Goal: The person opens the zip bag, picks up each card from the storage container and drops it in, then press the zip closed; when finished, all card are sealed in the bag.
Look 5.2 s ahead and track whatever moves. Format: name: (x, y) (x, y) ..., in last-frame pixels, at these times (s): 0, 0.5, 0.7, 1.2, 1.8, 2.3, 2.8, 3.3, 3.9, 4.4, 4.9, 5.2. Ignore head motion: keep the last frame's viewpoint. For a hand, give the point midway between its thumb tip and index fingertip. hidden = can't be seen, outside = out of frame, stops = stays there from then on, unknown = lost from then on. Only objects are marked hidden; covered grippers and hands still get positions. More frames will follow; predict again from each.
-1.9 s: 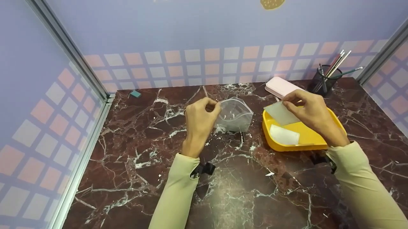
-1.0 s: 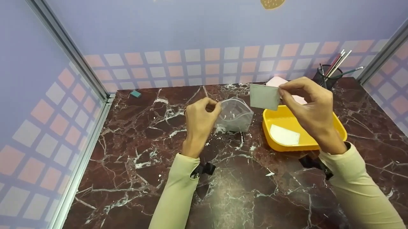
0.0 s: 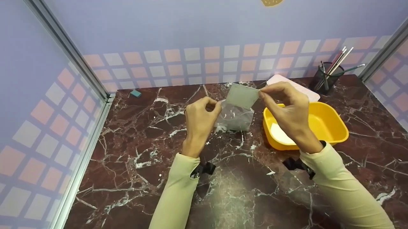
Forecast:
pale square card: (242, 97) (238, 109) (237, 113) (236, 117) hidden hidden hidden hidden hidden hidden hidden hidden
right hand: (260, 91) (251, 100) (249, 102) (247, 107) (252, 105) (266, 108) (274, 114) (275, 118) (273, 124) (272, 126) (273, 125) (273, 122)

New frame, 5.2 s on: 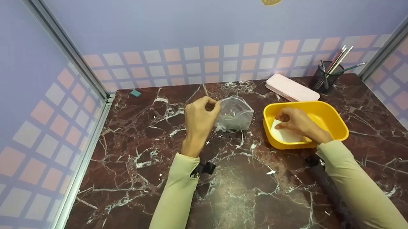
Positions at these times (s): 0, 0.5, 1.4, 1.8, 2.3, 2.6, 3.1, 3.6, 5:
pale square card: (285, 133) (287, 131) (281, 116) (273, 105) (263, 90) (252, 87) (238, 95) (236, 107) hidden
right hand: (273, 122) (276, 116) (279, 100) (281, 89) (281, 81) (274, 82) (259, 90) (249, 101) (253, 104)

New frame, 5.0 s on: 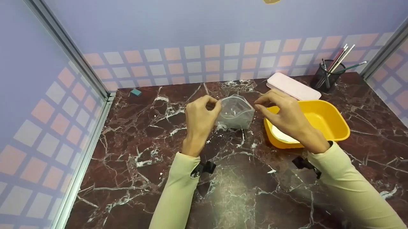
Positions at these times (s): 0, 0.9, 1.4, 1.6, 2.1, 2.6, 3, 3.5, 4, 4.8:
pale square card: (281, 135) (281, 135) (281, 135) (281, 135) (281, 135) (284, 132) (284, 131) (285, 128) (282, 115) (265, 101)
right hand: (254, 103) (272, 110) (278, 115) (278, 118) (276, 123) (276, 124) (276, 124) (280, 115) (282, 99) (280, 91)

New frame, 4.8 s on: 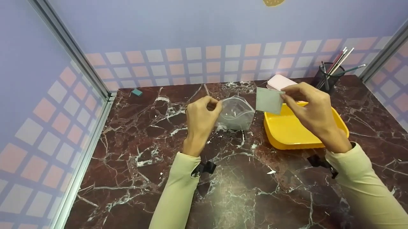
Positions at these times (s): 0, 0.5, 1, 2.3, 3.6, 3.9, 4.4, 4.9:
pale square card: (269, 101) (263, 91) (251, 94) (236, 112) (236, 113) (236, 115) hidden hidden
right hand: (281, 92) (283, 86) (270, 88) (249, 103) (248, 103) stops

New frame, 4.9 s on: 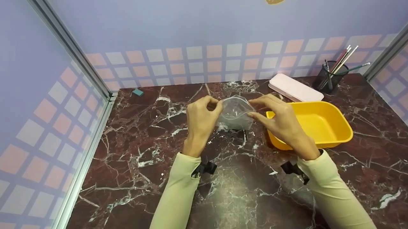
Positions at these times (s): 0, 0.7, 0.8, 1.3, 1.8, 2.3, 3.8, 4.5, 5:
clear plastic zip bag: (237, 114) (237, 115) (237, 115) (242, 117) (241, 121) (241, 126) (244, 129) stops
left hand: (218, 100) (219, 99) (220, 99) (228, 106) (227, 105) (238, 111) (241, 114) (239, 115) (236, 112)
right hand: (248, 106) (249, 104) (251, 103) (257, 100) (257, 101) (245, 111) (246, 115) (245, 116) (249, 112)

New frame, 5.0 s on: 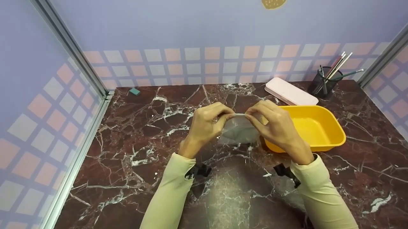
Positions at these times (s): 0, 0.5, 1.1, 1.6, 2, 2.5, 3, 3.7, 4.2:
clear plastic zip bag: (239, 128) (238, 125) (235, 122) (236, 122) (237, 119) (232, 114) (236, 105) (226, 115) (223, 124)
left hand: (231, 112) (223, 108) (216, 103) (215, 103) (212, 99) (204, 93) (210, 93) (205, 110) (204, 121)
right hand: (244, 113) (252, 109) (259, 106) (262, 105) (257, 106) (250, 112) (254, 105) (241, 108) (235, 119)

